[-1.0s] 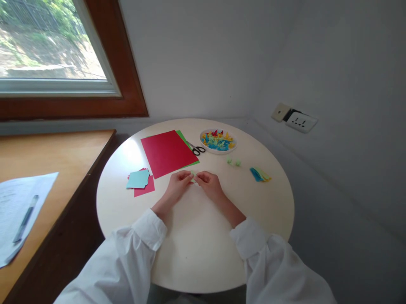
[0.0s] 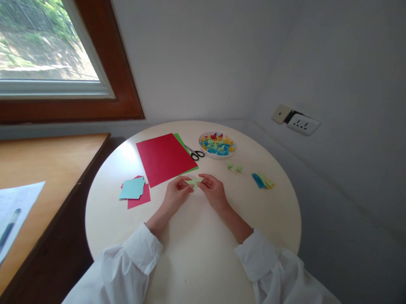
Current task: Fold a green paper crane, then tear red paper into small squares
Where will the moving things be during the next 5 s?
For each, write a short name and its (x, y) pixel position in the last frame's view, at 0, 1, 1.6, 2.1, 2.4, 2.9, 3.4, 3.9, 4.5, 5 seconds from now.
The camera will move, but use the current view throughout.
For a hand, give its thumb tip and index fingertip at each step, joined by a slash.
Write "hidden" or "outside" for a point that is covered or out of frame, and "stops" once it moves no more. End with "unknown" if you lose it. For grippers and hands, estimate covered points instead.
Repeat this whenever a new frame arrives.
left hand: (195, 186)/(191, 181) (200, 179)/(197, 184) (197, 181)/(195, 187) (196, 178)/(194, 181) (194, 175)/(192, 178) (195, 179)/(194, 182) (196, 180)/(195, 183) (195, 181)/(196, 184) (198, 179)/(197, 181) (195, 177)/(192, 173)
right hand: (197, 184)/(198, 176) (196, 176)/(198, 171) (193, 176)/(196, 181) (196, 176)/(195, 179) (197, 176)/(196, 176) (196, 176)/(196, 176) (196, 176)/(197, 176) (197, 175)/(198, 176) (199, 175)/(199, 176) (206, 171)/(203, 173)

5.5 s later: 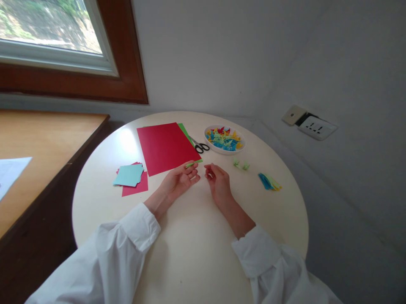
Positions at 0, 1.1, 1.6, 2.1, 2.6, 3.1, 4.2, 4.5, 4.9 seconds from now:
small light green paper crane: (190, 166) (197, 169) (198, 169) (198, 168) (199, 168) (197, 168) (194, 171) stops
left hand: (191, 170)/(192, 162) (200, 168)/(197, 169) (199, 168)/(194, 167) (200, 168)/(197, 164) (200, 167)/(195, 166) (196, 163)/(192, 170) (196, 164)/(194, 168) stops
right hand: (211, 164)/(207, 167) (199, 170)/(199, 172) (200, 169)/(201, 170) (200, 169)/(202, 165) (201, 169)/(203, 161) (199, 170)/(200, 166) (199, 171)/(197, 170) stops

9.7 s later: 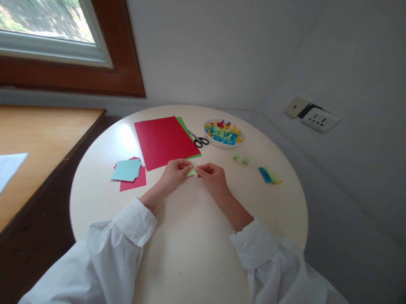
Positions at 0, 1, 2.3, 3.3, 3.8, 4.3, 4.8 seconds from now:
small light green paper crane: (193, 171) (195, 171) (196, 167) (195, 168) (195, 170) (190, 176) (201, 162)
right hand: (195, 168)/(197, 169) (197, 165)/(201, 162) (200, 164)/(202, 164) (196, 168)/(199, 173) (195, 168)/(199, 174) (190, 174)/(193, 178) (200, 163)/(203, 171)

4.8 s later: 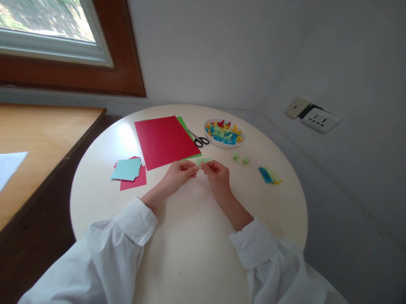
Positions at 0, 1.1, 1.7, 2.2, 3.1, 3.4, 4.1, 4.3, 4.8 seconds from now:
left hand: (200, 167)/(197, 172) (193, 162)/(191, 161) (198, 164)/(196, 162) (197, 163)/(196, 165) (198, 166)/(199, 168) (198, 166)/(196, 165) (198, 166)/(197, 166) (199, 168)/(198, 167) (203, 167)/(196, 166)
right hand: (201, 163)/(204, 170) (198, 165)/(198, 155) (200, 163)/(198, 160) (199, 164)/(197, 160) (201, 167)/(201, 165) stops

